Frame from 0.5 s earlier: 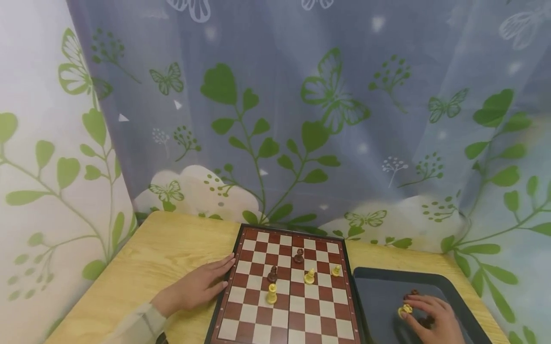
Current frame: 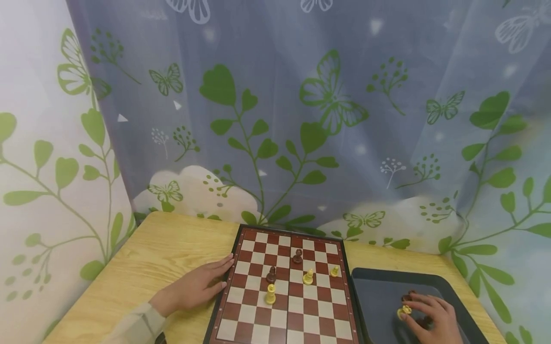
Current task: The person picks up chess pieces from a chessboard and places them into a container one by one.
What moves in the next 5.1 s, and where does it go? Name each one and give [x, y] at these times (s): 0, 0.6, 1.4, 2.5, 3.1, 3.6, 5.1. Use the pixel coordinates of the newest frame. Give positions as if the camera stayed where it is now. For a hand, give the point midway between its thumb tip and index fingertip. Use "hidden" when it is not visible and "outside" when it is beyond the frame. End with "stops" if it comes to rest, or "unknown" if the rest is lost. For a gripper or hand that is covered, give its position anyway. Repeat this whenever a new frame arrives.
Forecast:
right hand: [396, 304] [396, 305] [383, 299] [352, 283] [343, 268] [337, 266] [331, 270]

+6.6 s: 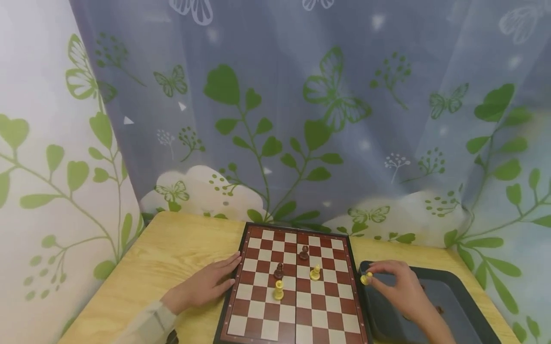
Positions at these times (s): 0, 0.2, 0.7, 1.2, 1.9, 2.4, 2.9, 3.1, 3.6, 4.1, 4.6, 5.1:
small yellow chess pawn: [367, 278] [375, 281] [393, 291] [403, 296] [412, 305] [416, 308] [415, 310] [416, 310] [414, 316] [424, 324] stops
right hand: [360, 271] [369, 276] [385, 284] [396, 289] [405, 298] [409, 301] [407, 303] [407, 303] [406, 307] [401, 308] [370, 305] [333, 292]

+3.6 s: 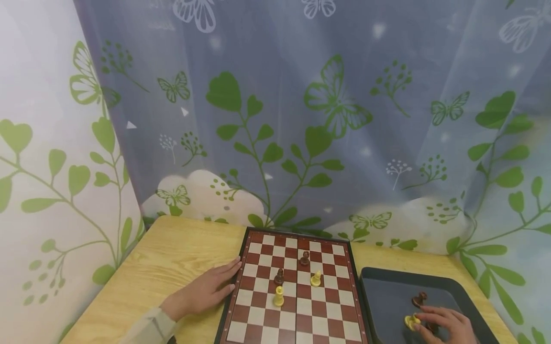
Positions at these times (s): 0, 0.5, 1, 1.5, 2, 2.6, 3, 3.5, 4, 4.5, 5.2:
small yellow chess pawn: [417, 324] [426, 332] stops
yellow chess bishop: [316, 279] [316, 279] [316, 279] [316, 279] [316, 279] [316, 279] [315, 278] [315, 282] [321, 271] [348, 274] [373, 294]
right hand: [408, 314] [403, 315] [371, 312] [334, 298] [319, 281] [316, 275] [313, 270] [313, 275] [320, 263] [344, 264] [368, 281]

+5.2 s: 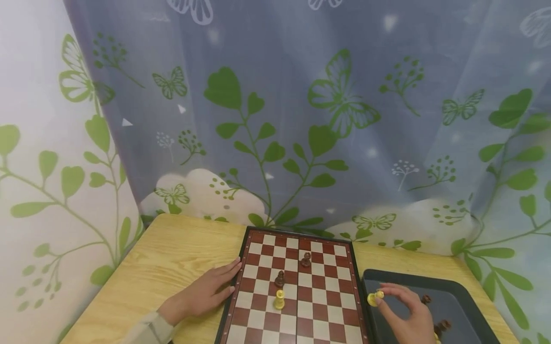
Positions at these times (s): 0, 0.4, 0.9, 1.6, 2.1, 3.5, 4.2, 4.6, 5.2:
yellow chess bishop: [375, 298] [391, 305] [406, 313] [415, 321] [409, 323] [404, 328] stops
right hand: [371, 285] [386, 292] [402, 297] [412, 302] [407, 306] [399, 314] [391, 309] [340, 309] [293, 301]

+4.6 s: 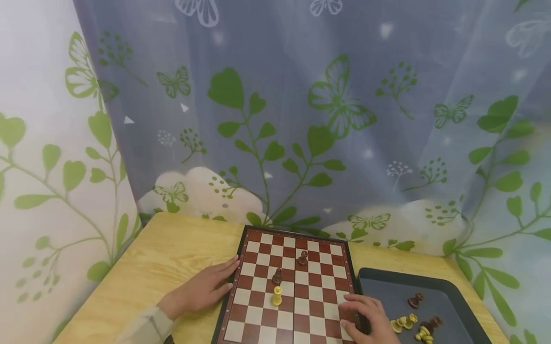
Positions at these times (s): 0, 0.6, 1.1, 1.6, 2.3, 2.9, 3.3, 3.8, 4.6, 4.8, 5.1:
tall yellow chess queen: [276, 296] [276, 296] [276, 296] [276, 295] [278, 294] [299, 300] [322, 314] [354, 317] [380, 317] [390, 313] [401, 310]
right hand: [336, 305] [290, 297] [277, 292] [274, 289] [275, 285] [296, 289] [318, 301] [348, 304] [375, 300] [387, 296] [398, 295]

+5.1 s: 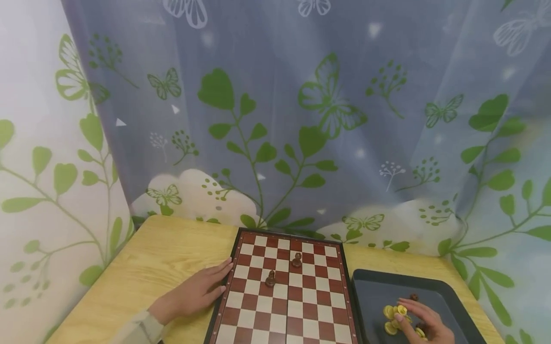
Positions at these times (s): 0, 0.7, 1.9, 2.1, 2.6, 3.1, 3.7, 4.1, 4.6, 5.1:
tall yellow chess queen: [395, 312] [419, 313] [454, 322] [454, 323] [457, 329] [458, 331] [448, 337] stops
right hand: [393, 296] [414, 297] [449, 304] [450, 306] [450, 317] [451, 315] [447, 305] [431, 295] [373, 286] [317, 273]

